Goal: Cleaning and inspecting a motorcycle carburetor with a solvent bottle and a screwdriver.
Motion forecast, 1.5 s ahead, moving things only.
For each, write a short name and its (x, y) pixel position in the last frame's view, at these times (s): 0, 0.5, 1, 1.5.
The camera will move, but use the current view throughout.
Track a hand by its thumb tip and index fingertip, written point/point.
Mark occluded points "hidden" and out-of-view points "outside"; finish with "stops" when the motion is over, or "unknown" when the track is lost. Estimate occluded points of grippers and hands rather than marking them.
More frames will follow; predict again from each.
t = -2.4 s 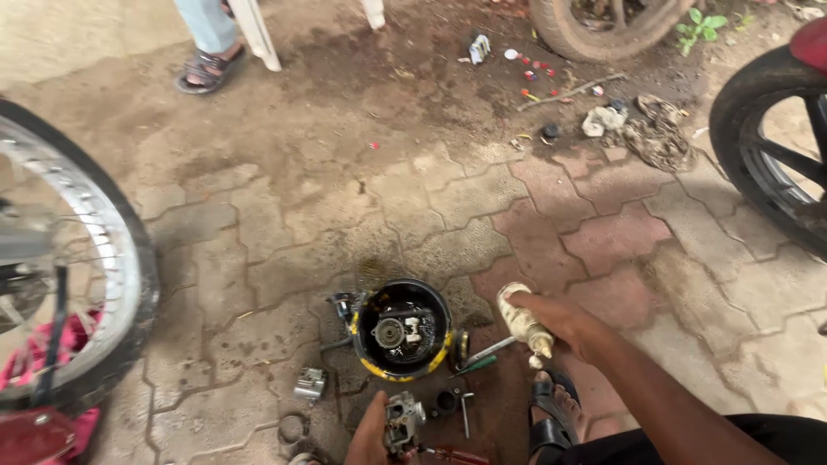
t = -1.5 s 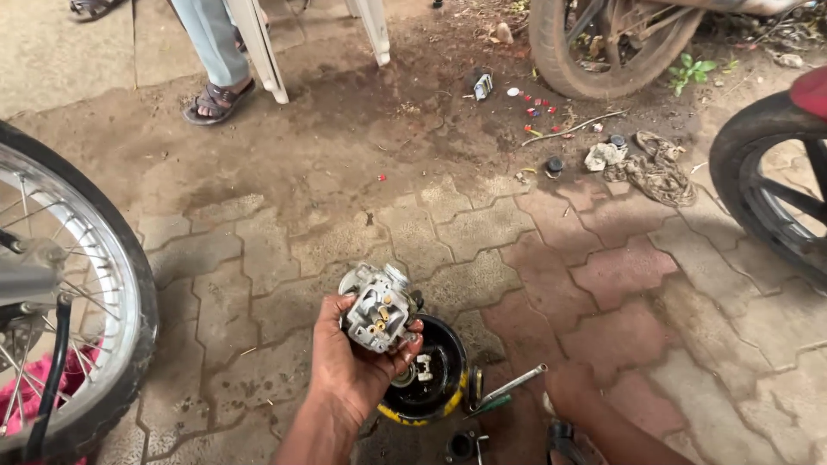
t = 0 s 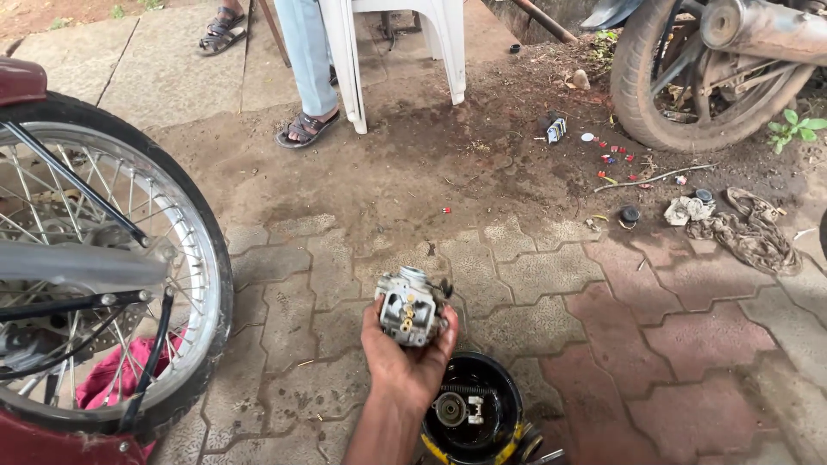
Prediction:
green-handled screwdriver: hidden (442, 431) (466, 439) (478, 345)
left hand: (383, 308)/(426, 291) (389, 303)/(438, 291) (387, 305)/(436, 295) (384, 299)/(420, 273)
right hand: outside/(550, 464) (464, 451)/(468, 455) (488, 459)/(485, 427) (494, 364)/(508, 386)

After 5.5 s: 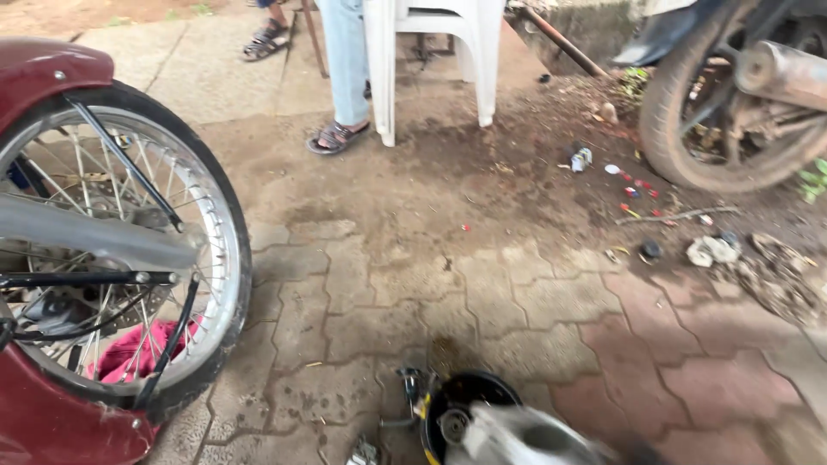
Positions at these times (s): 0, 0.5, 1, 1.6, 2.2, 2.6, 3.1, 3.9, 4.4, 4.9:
silver metal carburetor: hidden hidden (469, 375) (473, 355) (463, 351) (463, 346) (461, 342) (466, 345) (463, 343) (466, 333)
dirty white squeeze bottle: hidden hidden hidden (652, 315) (549, 345) (578, 337) (573, 344) (612, 339) (592, 334) (620, 303)

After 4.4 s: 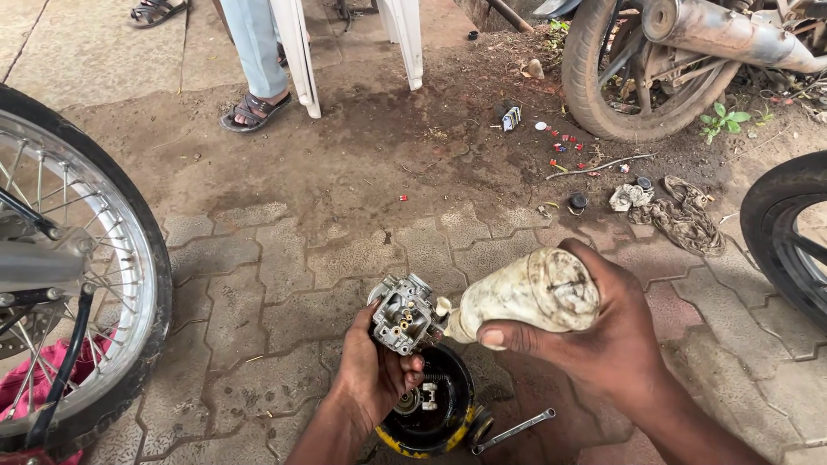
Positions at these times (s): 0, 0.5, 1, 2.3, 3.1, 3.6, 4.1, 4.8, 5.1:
silver metal carburetor: (402, 315) (406, 304) (425, 319) (425, 333) (432, 336) (427, 329) (419, 323) (410, 324) (410, 323)
dirty white squeeze bottle: (526, 296) (556, 260) (559, 264) (548, 286) (544, 268) (552, 254) (530, 265) (535, 233) (550, 264)
left hand: (374, 307)/(418, 321) (397, 306)/(383, 298) (444, 351)/(417, 294) (455, 364)/(420, 304) (459, 371)/(429, 310) (439, 343)/(412, 305) (423, 341)/(392, 316) (376, 300)/(411, 313) (385, 309)/(416, 323)
right hand: (494, 334)/(521, 282) (565, 253)/(556, 247) (539, 288)/(545, 240) (504, 306)/(538, 257) (497, 289)/(532, 244) (500, 276)/(538, 229) (480, 288)/(522, 240) (514, 241)/(533, 198) (586, 206)/(561, 215)

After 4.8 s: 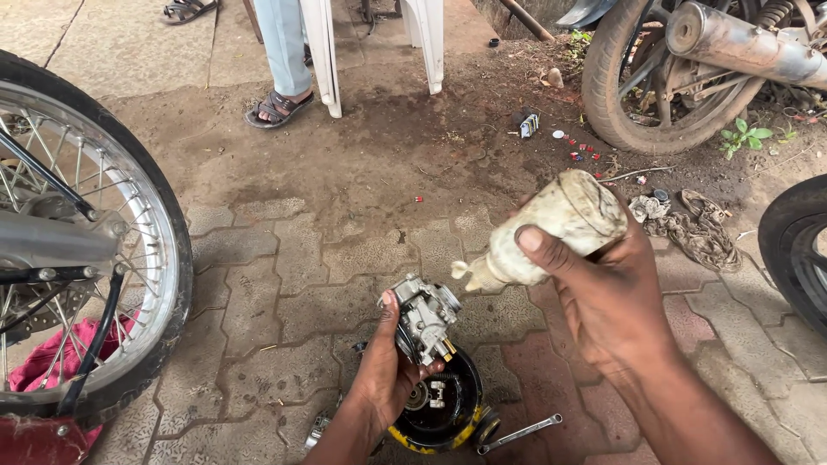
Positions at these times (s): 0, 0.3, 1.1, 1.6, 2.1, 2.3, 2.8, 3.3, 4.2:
silver metal carburetor: (423, 319) (422, 318) (429, 325) (427, 324) (413, 304) (418, 314) (431, 317) (427, 317) (445, 314)
dirty white squeeze bottle: (553, 231) (566, 262) (536, 260) (536, 254) (546, 251) (548, 252) (538, 265) (540, 262) (559, 245)
left hand: (390, 294)/(423, 309) (399, 304)/(428, 319) (401, 308)/(451, 326) (401, 306)/(446, 326) (412, 296)/(395, 308) (407, 299)/(421, 320) (412, 301)/(447, 323) (418, 302)/(435, 316) (473, 337)/(430, 304)
right hand: (532, 238)/(552, 198) (604, 207)/(578, 216) (664, 197)/(511, 230) (653, 189)/(511, 238) (666, 187)/(527, 228) (681, 192)/(528, 234) (665, 187)/(516, 232) (665, 194)/(513, 244) (687, 180)/(541, 228)

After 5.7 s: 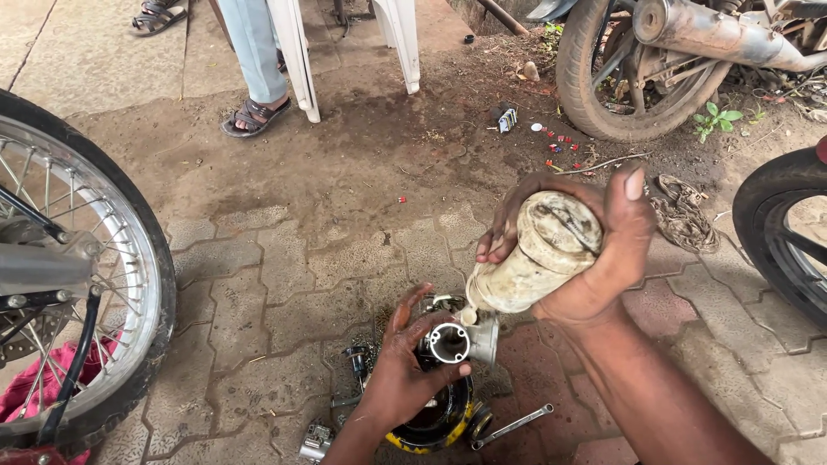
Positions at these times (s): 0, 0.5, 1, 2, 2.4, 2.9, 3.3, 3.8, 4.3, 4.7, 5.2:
silver metal carburetor: (456, 341) (465, 355) (460, 358) (402, 344) (400, 331) (411, 323) (407, 315) (407, 312) (405, 309) stops
dirty white squeeze bottle: (536, 253) (540, 246) (542, 251) (537, 205) (514, 228) (518, 240) (505, 244) (541, 217) (539, 218) (516, 236) (510, 234)
left hand: (470, 376)/(458, 320) (481, 386)/(440, 306) (468, 391)/(415, 306) (352, 315)/(398, 309) (351, 304)/(411, 304) (378, 304)/(417, 300) (356, 287)/(420, 296) (370, 282)/(422, 297) (352, 282)/(405, 318) (343, 280)/(402, 316) (344, 287)/(414, 306)
right hand: (659, 178)/(517, 234) (654, 178)/(514, 234) (659, 163)/(518, 225) (533, 190)/(532, 170) (494, 250)/(508, 194) (491, 273)/(512, 210) (475, 280)/(511, 220) (523, 231)/(541, 177) (515, 240)/(542, 189) (480, 273)/(518, 210) (483, 253)/(515, 203)

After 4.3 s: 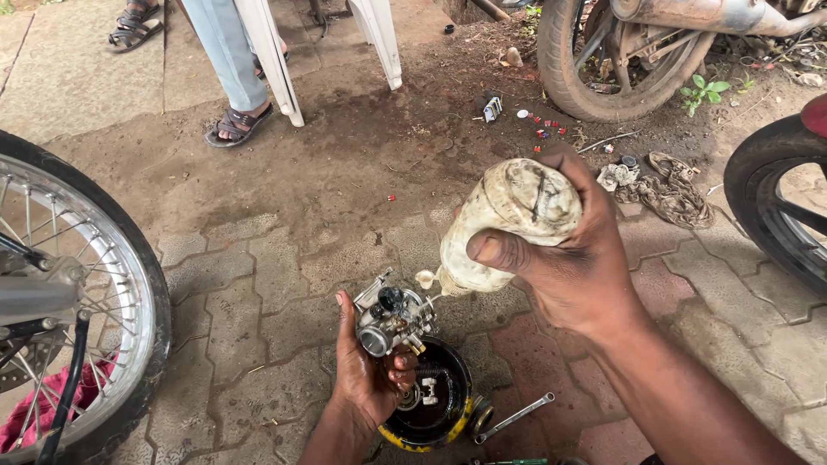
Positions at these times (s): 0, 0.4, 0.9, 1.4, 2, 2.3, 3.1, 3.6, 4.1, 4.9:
silver metal carburetor: (393, 318) (388, 319) (389, 316) (384, 317) (378, 312) (377, 309) (375, 307) (377, 304) (381, 309) (386, 305)
dirty white squeeze bottle: (508, 225) (486, 245) (481, 242) (509, 223) (461, 265) (454, 267) (447, 268) (449, 275) (440, 270) (461, 272)
left hand: (337, 294)/(394, 326) (328, 294)/(391, 325) (329, 300)/(403, 313) (324, 299)/(401, 305) (325, 302)/(396, 302) (323, 302)/(391, 299) (323, 297)/(392, 295) (323, 292)/(392, 293) (331, 291)/(400, 292) (335, 288)/(401, 295)
right hand: (483, 250)/(510, 194) (450, 286)/(486, 217) (454, 264)/(485, 209) (515, 192)/(511, 198) (430, 299)/(446, 251) (423, 297)/(441, 254) (415, 297)/(433, 256) (419, 304)/(438, 262) (407, 304)/(432, 264) (435, 290)/(452, 242)

